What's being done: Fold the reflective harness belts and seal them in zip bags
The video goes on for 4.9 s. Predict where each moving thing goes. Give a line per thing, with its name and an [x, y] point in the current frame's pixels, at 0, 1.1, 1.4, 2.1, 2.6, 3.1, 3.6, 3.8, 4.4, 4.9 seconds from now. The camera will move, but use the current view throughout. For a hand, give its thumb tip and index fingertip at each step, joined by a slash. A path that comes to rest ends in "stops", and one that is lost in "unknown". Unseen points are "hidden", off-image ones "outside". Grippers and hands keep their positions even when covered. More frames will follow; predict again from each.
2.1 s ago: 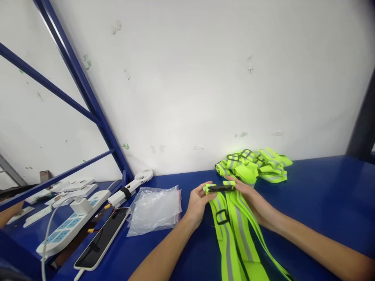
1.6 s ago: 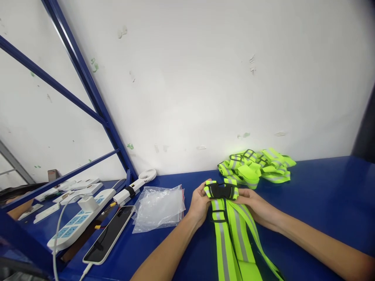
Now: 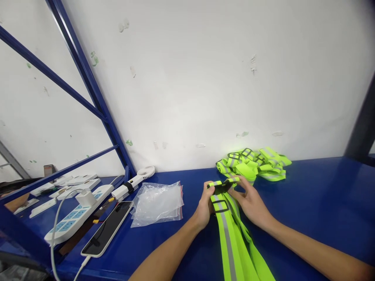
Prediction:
neon yellow reflective harness belt: [231, 222] [230, 218] [223, 216] [234, 222] [231, 222] [229, 217] [227, 202] [224, 200] [224, 199] [221, 198]
left hand: [212, 186]/[218, 186] [218, 189]/[212, 176] [213, 188]/[207, 178] unknown
right hand: [228, 188]/[228, 177] [227, 195]/[221, 183] [235, 179]/[222, 179] [231, 195]/[225, 175] [236, 191]/[229, 184] [230, 199]/[221, 176] [230, 190]/[224, 176] [232, 192]/[224, 182] [229, 200]/[224, 172] [236, 199]/[217, 188]

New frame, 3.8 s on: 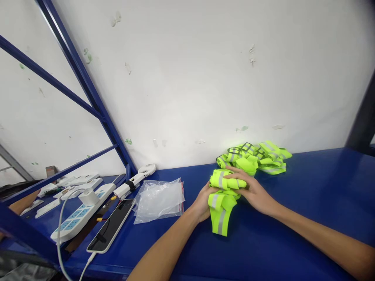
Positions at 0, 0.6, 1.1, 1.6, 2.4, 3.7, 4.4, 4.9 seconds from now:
neon yellow reflective harness belt: [224, 195] [224, 194] [221, 193] [222, 189] [227, 184] [228, 185] [230, 185] [229, 182]
clear plastic zip bag: [160, 200] [160, 200] [160, 200] [160, 200] [160, 200] [188, 186] [188, 188] [187, 189]
left hand: [222, 189]/[223, 181] [212, 178]/[225, 179] [216, 180]/[224, 179] [222, 199]/[206, 169] [219, 200]/[211, 166] [219, 203]/[214, 168] [224, 205]/[221, 171] [217, 195]/[218, 168]
right hand: [232, 187]/[224, 177] [229, 195]/[224, 168] [236, 193]/[217, 183] [227, 187]/[227, 170] [229, 187]/[226, 172] [229, 183]/[228, 171] [230, 179]/[229, 169] [229, 174]/[228, 169]

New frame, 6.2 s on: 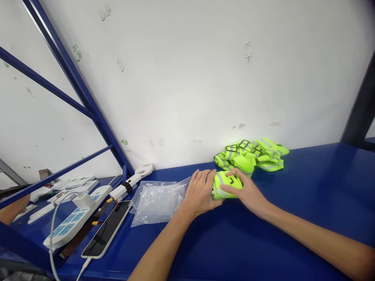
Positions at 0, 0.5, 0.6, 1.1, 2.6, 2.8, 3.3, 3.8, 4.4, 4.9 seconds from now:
neon yellow reflective harness belt: [226, 185] [225, 186] [225, 186] [222, 189] [192, 195] [200, 211] [200, 208] [198, 206] [201, 208] [201, 208]
clear plastic zip bag: [185, 193] [185, 192] [185, 193] [186, 194] [204, 198] [206, 209] [206, 206] [205, 203] stops
left hand: [222, 199]/[217, 171] [222, 202]/[216, 173] [225, 205]/[217, 173] [220, 202]/[217, 176] [251, 221]/[247, 178] [222, 183]/[224, 178] [210, 178]/[207, 187] [212, 180]/[213, 179] [212, 175]/[214, 181] [210, 175]/[213, 180]
right hand: [222, 184]/[229, 178] [222, 190]/[229, 183] [223, 192]/[229, 186] [222, 191]/[219, 175] [221, 206]/[216, 192] [216, 206]/[203, 197] [225, 194]/[221, 196] [220, 189]/[223, 196] [219, 190]/[222, 193] [218, 191]/[222, 192]

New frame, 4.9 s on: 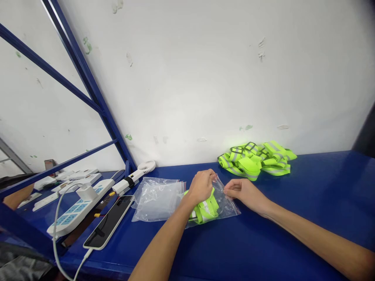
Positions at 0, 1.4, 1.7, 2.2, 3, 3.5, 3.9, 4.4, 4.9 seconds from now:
neon yellow reflective harness belt: [204, 208] [205, 210] [206, 211] [207, 212] [207, 210] [207, 209] [206, 208] [190, 169] [176, 168]
clear plastic zip bag: [212, 204] [214, 207] [215, 208] [216, 209] [212, 206] [213, 205] [211, 204] [196, 167] [179, 168]
left hand: [214, 175]/[217, 180] [220, 186]/[225, 177] [221, 188]/[227, 178] [222, 184]/[231, 179] [215, 177]/[218, 172] [214, 177]/[215, 173] [216, 176]/[219, 170] [155, 162]/[161, 160] [175, 172]/[174, 175]
right hand: [222, 192]/[226, 193] [224, 193]/[225, 198] [224, 192]/[229, 201] [224, 189]/[228, 195] [230, 203]/[236, 210] [236, 213]/[246, 223] [230, 205]/[237, 211] [209, 165]/[204, 164] [207, 176]/[202, 173]

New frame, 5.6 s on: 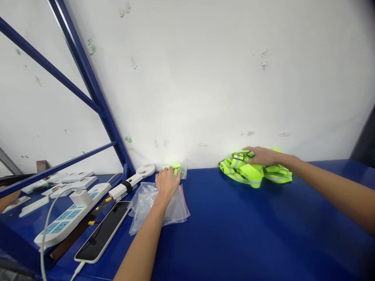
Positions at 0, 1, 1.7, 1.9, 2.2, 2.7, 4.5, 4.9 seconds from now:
neon yellow reflective harness belt: hidden [223, 194] [227, 197] [229, 198] [225, 195] [273, 224] [238, 231] [236, 226]

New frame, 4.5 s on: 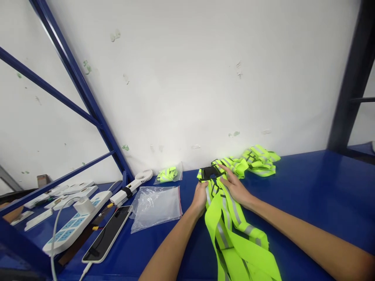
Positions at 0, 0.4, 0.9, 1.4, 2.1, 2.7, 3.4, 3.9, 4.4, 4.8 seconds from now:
neon yellow reflective harness belt: [229, 222] [226, 218] [230, 221] [230, 222] [227, 219] [222, 214] [217, 207] [212, 206] [211, 194] [211, 197]
left hand: [209, 181]/[211, 179] [197, 170]/[219, 174] [210, 181]/[211, 178] [211, 185]/[208, 177] [203, 174]/[215, 175] [210, 179]/[206, 171] [213, 188]/[207, 172] [206, 185]/[207, 178] [203, 179]/[200, 169] [211, 179]/[214, 178]
right hand: [220, 179]/[218, 166] [220, 176]/[218, 168] [223, 186]/[218, 170] [221, 172]/[214, 169] [223, 183]/[218, 169] [225, 180]/[220, 167] [217, 179]/[214, 173] [218, 175]/[213, 175] [224, 180]/[217, 165] [225, 184]/[212, 170]

